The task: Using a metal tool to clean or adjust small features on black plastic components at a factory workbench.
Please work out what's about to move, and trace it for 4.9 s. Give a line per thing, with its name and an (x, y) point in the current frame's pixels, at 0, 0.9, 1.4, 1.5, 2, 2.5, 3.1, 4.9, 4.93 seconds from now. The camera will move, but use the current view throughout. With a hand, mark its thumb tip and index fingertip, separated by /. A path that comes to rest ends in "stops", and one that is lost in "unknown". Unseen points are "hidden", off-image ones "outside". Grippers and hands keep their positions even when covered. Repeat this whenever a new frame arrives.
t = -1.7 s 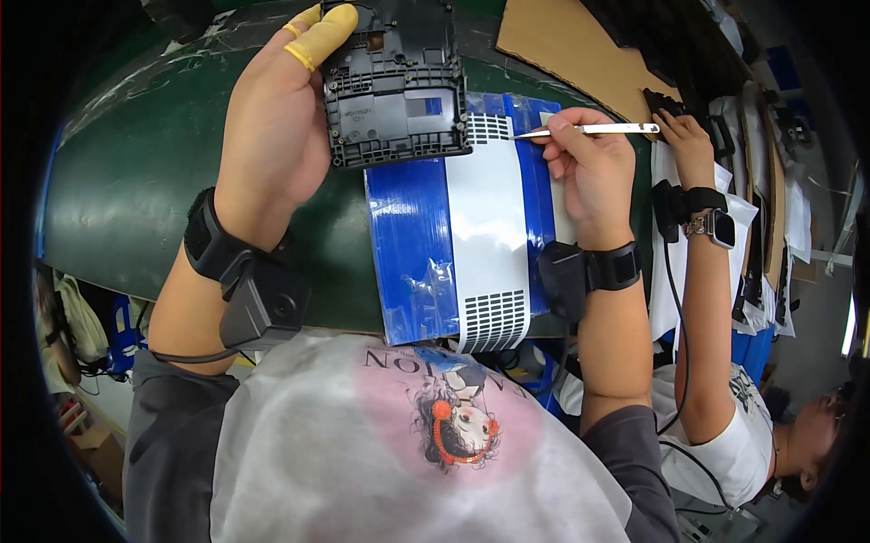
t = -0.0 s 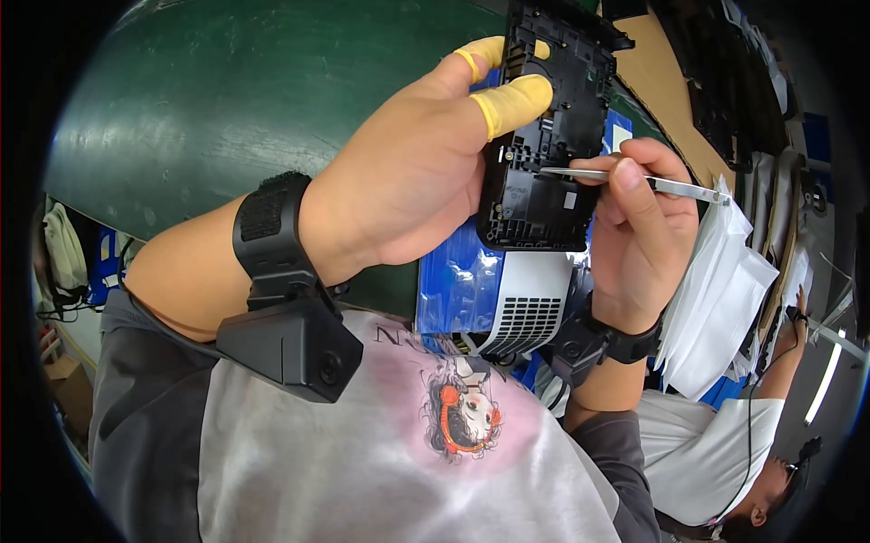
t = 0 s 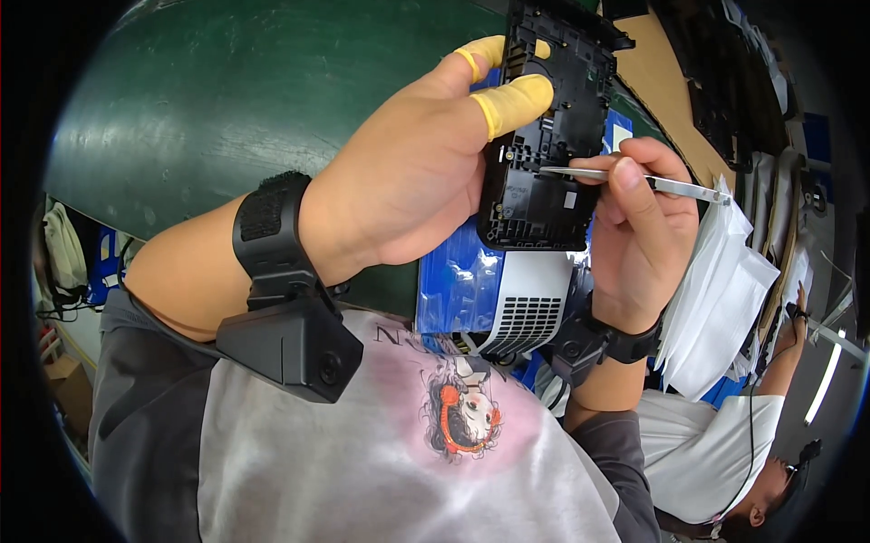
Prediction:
metal tweezers: hidden (647, 154) (643, 153) (654, 154) (657, 170) (654, 177) (651, 177) (681, 187) (690, 189)
black plastic housing: (551, 125) (508, 50) (508, 70) (508, 78) (561, 132) (572, 146) (569, 148) (562, 107) (560, 93)
left hand: (547, 69)/(558, 54) outside outside (494, 16)/(515, 7) (549, 68)/(562, 58) (575, 88)/(579, 72) (577, 97)/(583, 77) (538, 163)/(563, 79) (538, 150)/(563, 69)

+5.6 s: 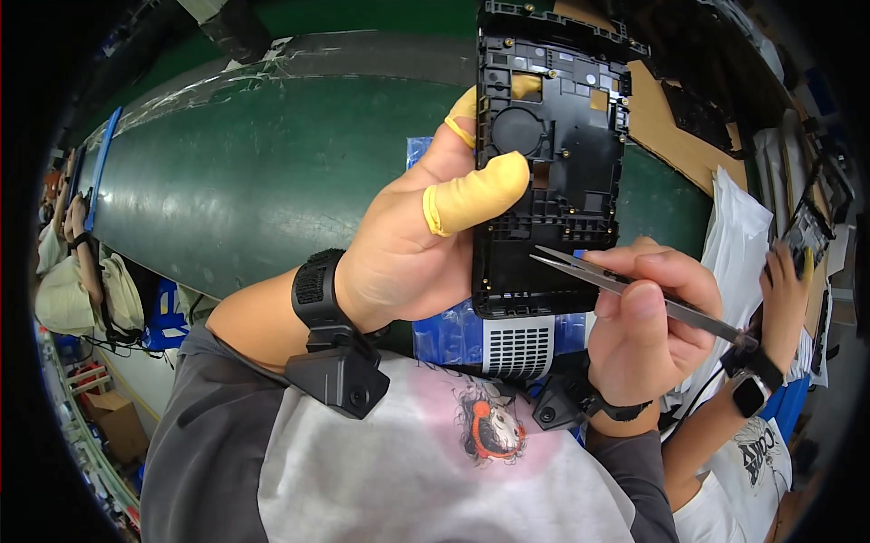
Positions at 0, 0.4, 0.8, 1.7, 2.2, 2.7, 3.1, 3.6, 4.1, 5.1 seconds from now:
metal tweezers: (642, 293) (633, 300) (633, 312) (636, 270) (639, 261) (632, 255) (633, 252) (743, 222) (739, 218) (731, 216)
black plastic housing: (551, 156) (541, 170) (538, 176) (538, 177) (538, 177) (528, 171) (529, 167) (517, 39) (516, 24) hidden
black plastic housing: hidden hidden hidden hidden hidden hidden hidden (695, 109) (695, 109) (659, 103)
left hand: (518, 141)/(539, 88) (523, 153)/(540, 92) (526, 161)/(539, 94) unknown
right hand: (634, 294)/(644, 260) (613, 291)/(622, 261) (598, 296)/(618, 270) (637, 260)/(643, 225) (641, 248)/(646, 216) (633, 244)/(636, 210) (633, 237)/(634, 203) (755, 209)/(743, 189) (744, 206)/(737, 185) (730, 192)/(724, 175)

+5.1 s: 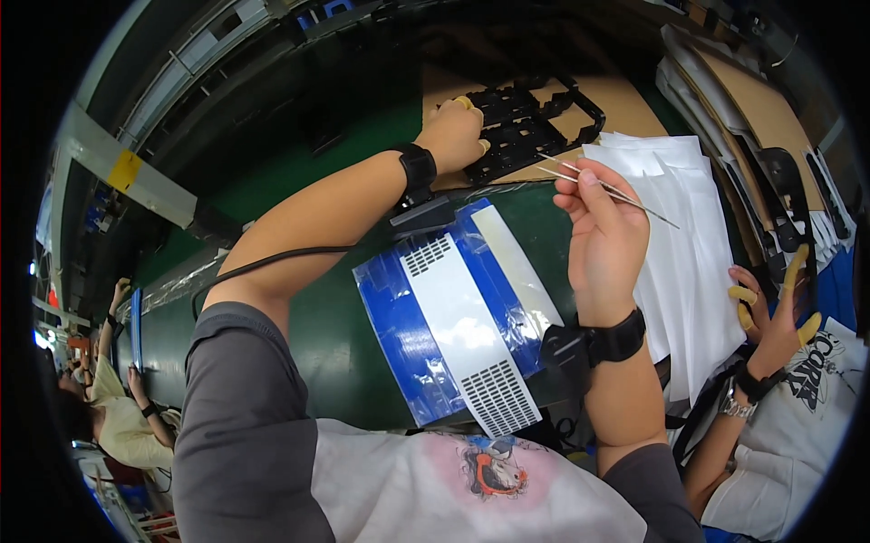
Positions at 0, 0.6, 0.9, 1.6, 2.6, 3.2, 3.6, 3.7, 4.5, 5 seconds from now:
metal tweezers: (609, 189) (501, 222) (483, 214) (485, 226) (433, 278) (479, 229) (472, 230) (471, 230) (423, 273) (421, 279)
black plastic housing: (523, 133) (407, 177) (310, 275) (320, 272) (339, 295) (274, 303) (290, 288) (290, 288) (334, 316) (333, 318)
left hand: (485, 143)/(476, 130) (364, 162)/(392, 155) (295, 268)/(323, 218) (333, 291)/(334, 240) (356, 313)/(349, 246) (282, 271)/(277, 217) (273, 260)/(296, 232) (276, 259)/(299, 232) (322, 287)/(345, 256) unknown
right hand: (591, 172)/(582, 160) (477, 226)/(474, 227) (458, 223)/(457, 224) (466, 229)/(464, 225) (421, 275)/(421, 255) (463, 228)/(461, 218) (449, 234)/(449, 227) (449, 235)/(448, 227) (408, 267)/(407, 248) (406, 272)/(406, 254)

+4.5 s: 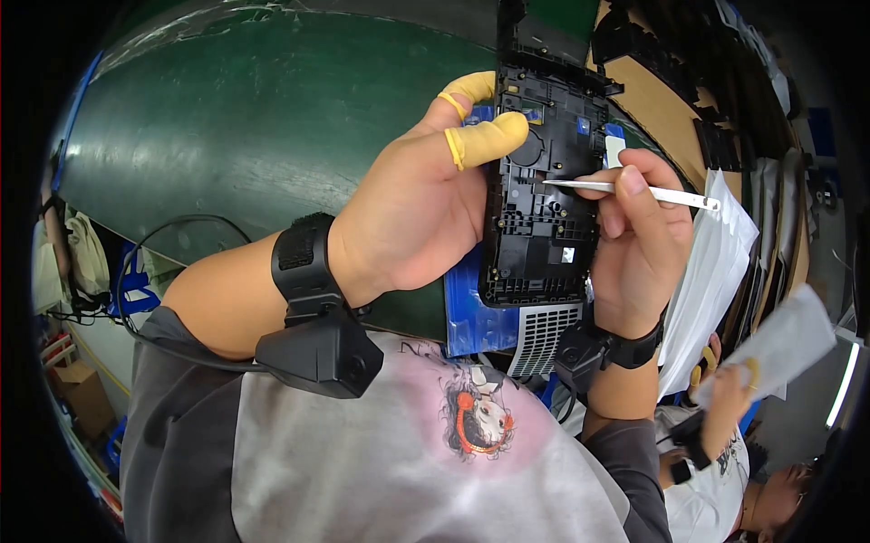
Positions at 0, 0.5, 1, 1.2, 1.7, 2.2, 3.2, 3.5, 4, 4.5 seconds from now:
metal tweezers: (632, 190) (625, 195) (622, 195) (626, 190) (702, 203) (674, 174) (687, 206) (647, 199) (639, 194) (654, 190)
black plastic housing: (659, 57) (659, 57) (659, 57) (659, 57) (659, 57) (668, 82) (566, 73) (565, 88) (567, 97) (605, 132)
right hand: (628, 174)/(621, 147) (622, 177)/(616, 150) (609, 175)/(606, 151) (624, 170)/(617, 146) (693, 176)/(684, 166) (658, 158)/(651, 151) (673, 187)/(665, 180) (629, 182)/(625, 176) (630, 179)/(625, 171) (645, 172)/(641, 149)

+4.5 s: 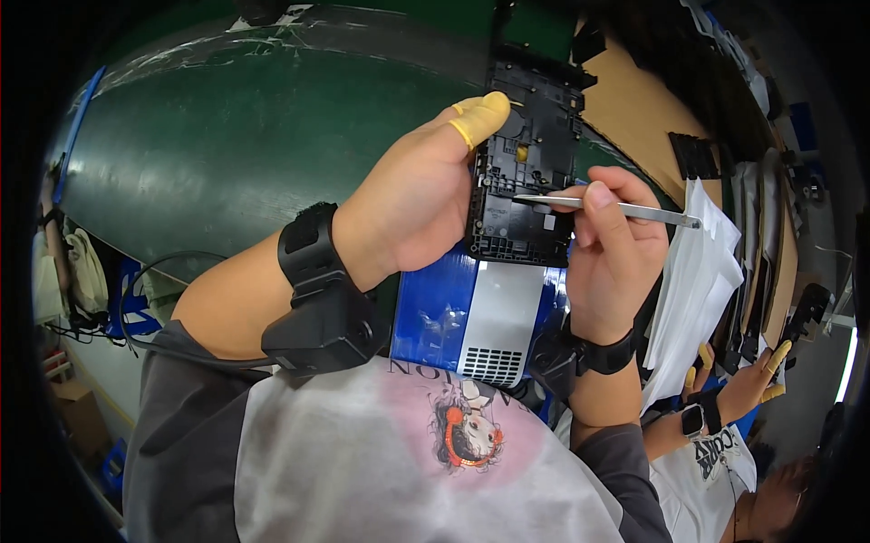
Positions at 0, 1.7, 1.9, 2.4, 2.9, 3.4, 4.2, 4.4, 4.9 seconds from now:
metal tweezers: (608, 208) (599, 206) (601, 209) (598, 184) (588, 192) (585, 191) (653, 237) stops
black plastic housing: (530, 152) (451, 89) (462, 99) (490, 175) (493, 185) (495, 186) (520, 14) outside outside
black plastic housing: (695, 155) (695, 155) (695, 155) (695, 155) (695, 155) (695, 155) (695, 155) (695, 155) (643, 143)
left hand: (490, 88)/(541, 117) (408, 26)/(452, 36) (415, 28)/(466, 45) (466, 98)/(515, 116) (467, 99)/(516, 116) (477, 107)/(517, 115) outside (673, 123)/(687, 107) (604, 118)/(607, 97)
right hand: (595, 189)/(591, 166) (575, 191)/(575, 179) (576, 193)/(576, 179) (594, 164)/(591, 140) (578, 169)/(573, 146) (573, 170)/(569, 147) (647, 218)/(647, 210) (638, 218)/(638, 206) (647, 215)/(645, 206)

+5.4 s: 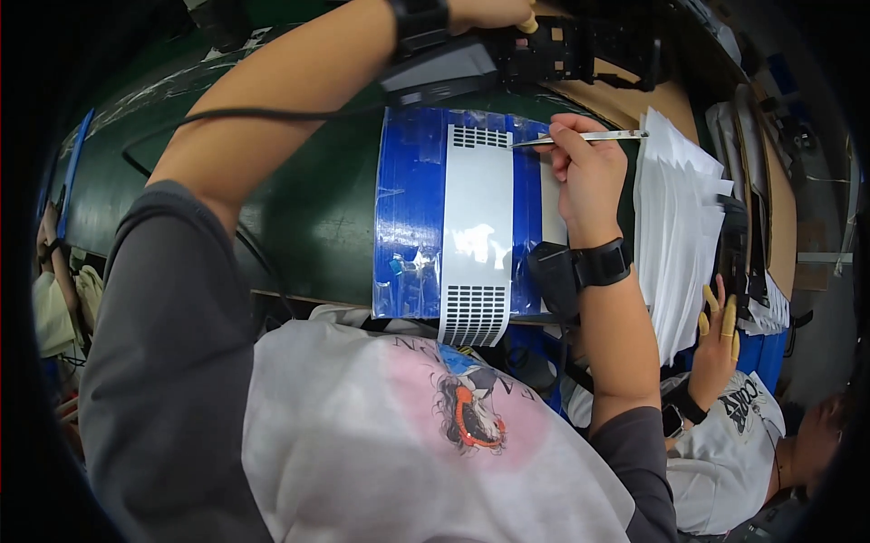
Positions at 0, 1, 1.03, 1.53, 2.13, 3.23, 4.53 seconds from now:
metal tweezers: (582, 137) (535, 139) (531, 141) (529, 140) (559, 130) (564, 136) (529, 133)
black plastic housing: (564, 52) (425, 111) (423, 112) (415, 112) (415, 103) (410, 118) (424, 124)
left hand: (533, 25)/(530, 10) (420, 80)/(440, 78) (420, 81)/(439, 79) (419, 80)/(438, 77) (429, 133)/(425, 63) (404, 78)/(431, 74) (436, 125)/(436, 85)
right hand: (555, 126)/(552, 119) (518, 127)/(518, 109) (517, 127)/(517, 109) (520, 127)/(515, 109) (553, 117)/(543, 103) (555, 120)/(546, 107) (517, 118)/(515, 105)

